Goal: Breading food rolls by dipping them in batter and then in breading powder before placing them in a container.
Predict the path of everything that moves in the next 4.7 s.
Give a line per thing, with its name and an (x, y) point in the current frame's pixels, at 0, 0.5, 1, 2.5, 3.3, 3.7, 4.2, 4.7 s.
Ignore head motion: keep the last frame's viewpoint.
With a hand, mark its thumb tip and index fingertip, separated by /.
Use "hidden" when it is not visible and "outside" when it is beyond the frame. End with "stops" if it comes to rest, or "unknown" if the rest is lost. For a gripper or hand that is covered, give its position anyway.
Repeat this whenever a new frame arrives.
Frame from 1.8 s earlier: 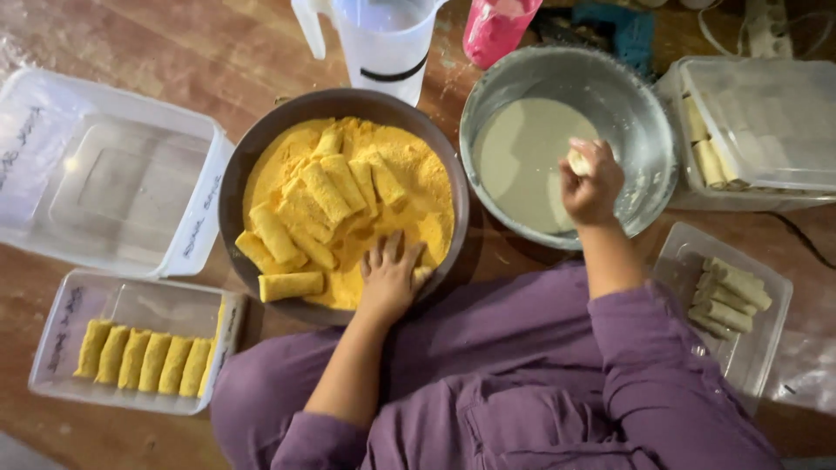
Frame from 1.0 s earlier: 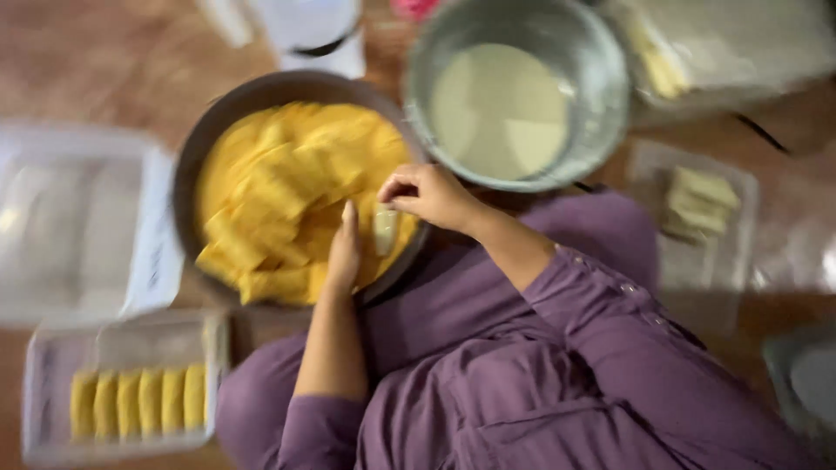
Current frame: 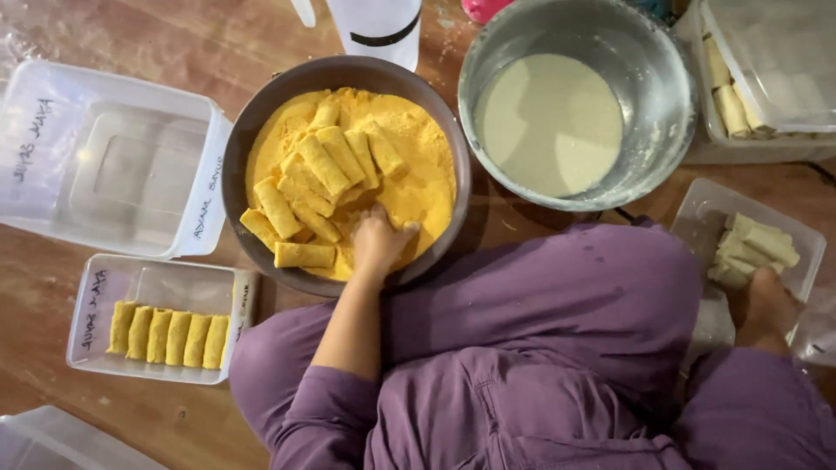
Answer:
food roll: (386, 212) (401, 202) (370, 204) (293, 201) stops
food roll: hidden (699, 126) (547, 154) (412, 223) (402, 215) (404, 215) (406, 215) (405, 204)
food roll: hidden hidden hidden hidden hidden hidden (713, 140) (555, 153)
left hand: (415, 222)/(383, 212) (402, 217)/(382, 189) (382, 216)/(369, 190) (387, 199)/(390, 206) (381, 199)/(360, 202) (412, 223)/(384, 194) (381, 194)/(391, 187) (411, 218)/(388, 196)
right hand: (744, 282)/(752, 287) (698, 129)/(710, 119) (540, 142)/(547, 137) (417, 213)/(405, 199) (713, 273)/(725, 263) (738, 289)/(732, 281) (713, 141)/(729, 124) (557, 160)/(558, 145)

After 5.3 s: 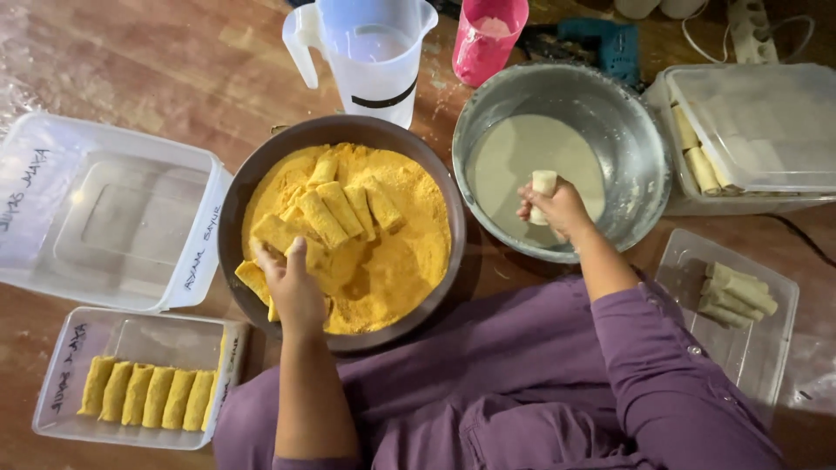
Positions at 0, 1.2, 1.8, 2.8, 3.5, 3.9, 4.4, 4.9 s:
food roll: (277, 234) (303, 234) stops
food roll: (542, 196) (424, 259) (346, 291) stops
food roll: hidden hidden hidden (557, 214) (577, 189) (416, 288) (490, 262) (507, 275)
left hand: (302, 242)/(254, 241) (441, 277)/(419, 258) (395, 260)/(388, 250) (375, 293)/(363, 282) (426, 267)/(410, 256) (402, 252)/(402, 266) (436, 275)/(415, 257) (414, 243)/(415, 240)
right hand: (523, 188)/(529, 185) (547, 228)/(556, 217) (741, 307)/(756, 282) (548, 210)/(556, 198) (567, 191)/(579, 177) (436, 265)/(430, 254) (611, 234)/(619, 221) (743, 310)/(743, 299)

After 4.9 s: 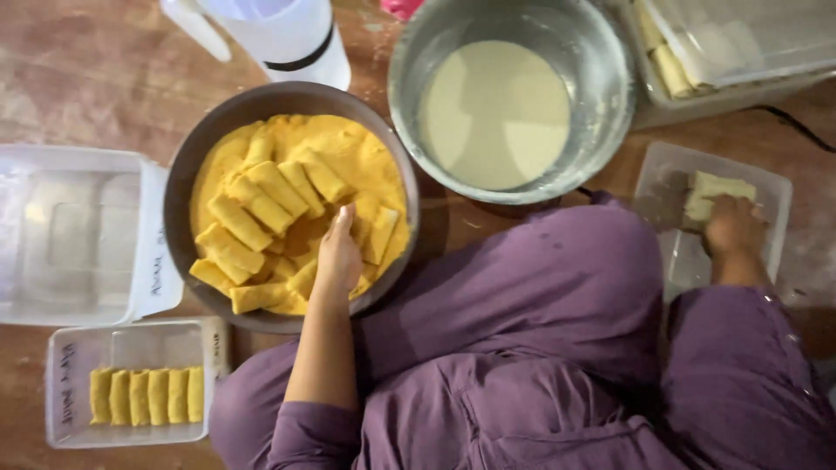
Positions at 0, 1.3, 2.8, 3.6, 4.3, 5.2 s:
food roll: hidden (504, 131) (383, 220) (389, 227) (368, 217) (368, 215)
food roll: hidden hidden hidden (729, 138) (494, 138) (528, 124)
left hand: (344, 211)/(353, 207) (365, 233)/(339, 210) (391, 226)/(367, 211) (384, 243)/(371, 225) (373, 237)/(353, 210) (382, 254)/(347, 215)
right hand: (715, 219)/(717, 207) (486, 114)/(484, 119) (671, 136)/(675, 127) (740, 128)/(739, 124) (497, 129)/(500, 121) (530, 103)/(522, 113)

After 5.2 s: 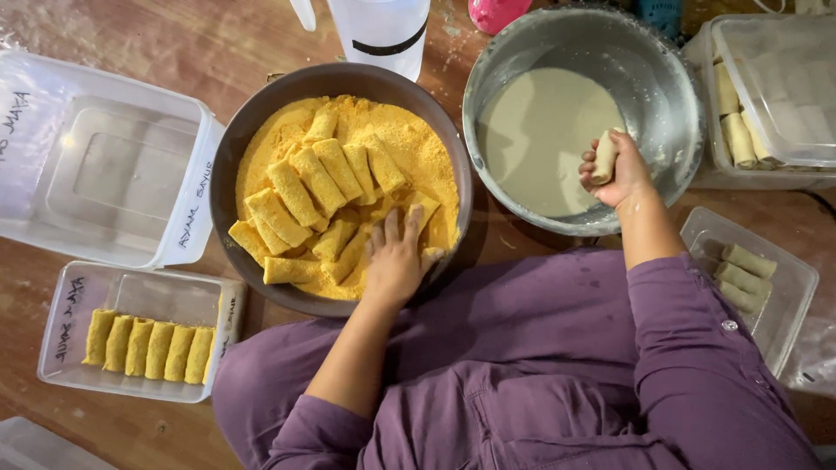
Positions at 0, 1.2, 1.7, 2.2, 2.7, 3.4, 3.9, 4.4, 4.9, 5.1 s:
food roll: (422, 211) (428, 158) stops
food roll: (605, 157) (458, 218) (416, 212) (402, 231) stops
food roll: (738, 298) (738, 298) (738, 298) (748, 294) (676, 237) (580, 160) (590, 145) (589, 134) (599, 172) (601, 179)
left hand: (438, 253)/(410, 208) (420, 219)/(409, 219) (429, 231)/(411, 211) (426, 200)/(431, 195) (446, 240)/(420, 219) (369, 241)/(363, 212) (377, 223)/(378, 212) (408, 239)/(384, 235) (401, 267)/(375, 276) (391, 252)/(376, 247)
right hand: (607, 137)/(595, 144) (465, 224)/(455, 202) (647, 184)/(655, 175) (727, 299)/(755, 289) (745, 288)/(762, 291) (576, 166)/(585, 151) (586, 128)/(569, 142) (576, 140)/(594, 128) (600, 140)/(601, 144) (600, 144)/(601, 149)

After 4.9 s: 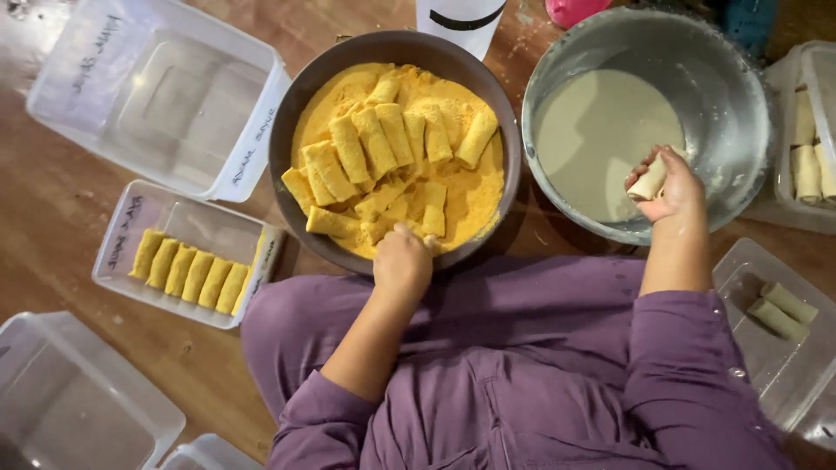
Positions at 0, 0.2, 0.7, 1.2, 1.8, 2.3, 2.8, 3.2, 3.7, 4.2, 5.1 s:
food roll: (333, 170) (333, 170) (333, 170) (333, 170) (333, 170) (333, 170) (333, 170) (333, 170) (341, 176) (180, 218) (187, 247)
food roll: (434, 209) (434, 209) (454, 212) (453, 206) (455, 203) (220, 231) (244, 237) (238, 240) (218, 248) stops
food roll: (650, 178) (651, 183) (676, 173) (695, 166) (662, 177) (652, 176) (650, 182) (632, 174) (625, 176) (624, 180) (605, 176)
left hand: (436, 238)/(409, 242) (430, 221)/(415, 216) (478, 210)/(451, 205) (487, 225)/(477, 195) (451, 216)/(443, 204) (223, 238)/(214, 219) (245, 245)/(233, 232) (237, 237)/(223, 239) (335, 188)/(318, 171) (172, 218)/(154, 210) (248, 179)/(251, 178)
right hand: (656, 148)/(657, 152) (656, 151)/(656, 157) (669, 143)/(668, 143) (682, 139)/(683, 138) (652, 148)/(655, 148) (648, 154)/(653, 153) (650, 155)/(651, 162) (630, 154)/(634, 152) (619, 157)/(622, 157) (619, 164)/(625, 161) (600, 163)/(607, 165)

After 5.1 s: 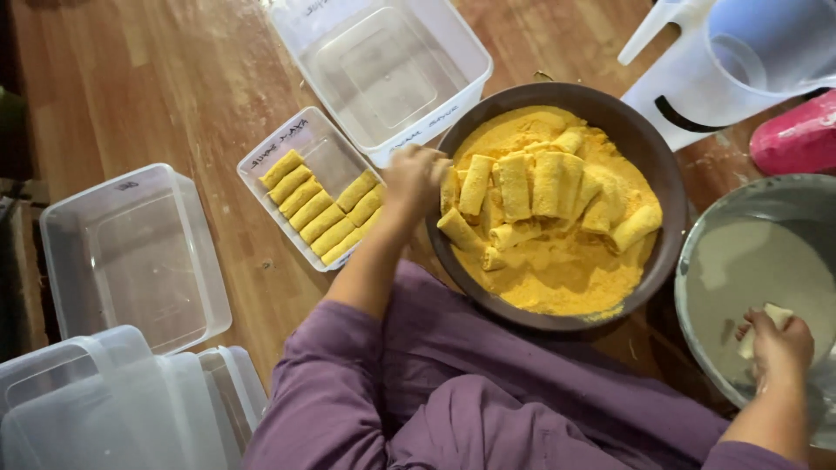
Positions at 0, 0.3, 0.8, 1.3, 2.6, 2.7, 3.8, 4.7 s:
food roll: (762, 330) (768, 337) (761, 333) (757, 329) (770, 333) (771, 332) (762, 327) (745, 335)
food roll: (475, 184) (482, 189) (361, 154) (351, 162) (372, 207) stops
food roll: (461, 232) (461, 232) (461, 232) (461, 232) (474, 218) (474, 214) (470, 209) (350, 159)
left hand: (444, 160)/(439, 159) (487, 192)/(480, 165) (358, 150)/(341, 132) (352, 157)/(350, 152) (477, 220)/(480, 217) (478, 209)/(478, 210) (489, 227)/(485, 212) (347, 164)/(345, 134)
right hand: (752, 312)/(758, 318) (756, 318)/(761, 320) (746, 316)/(753, 326) (740, 316)/(750, 315) (758, 314)/(767, 321) (759, 313)/(767, 321) (749, 311)/(757, 316) (732, 312)/(746, 324)

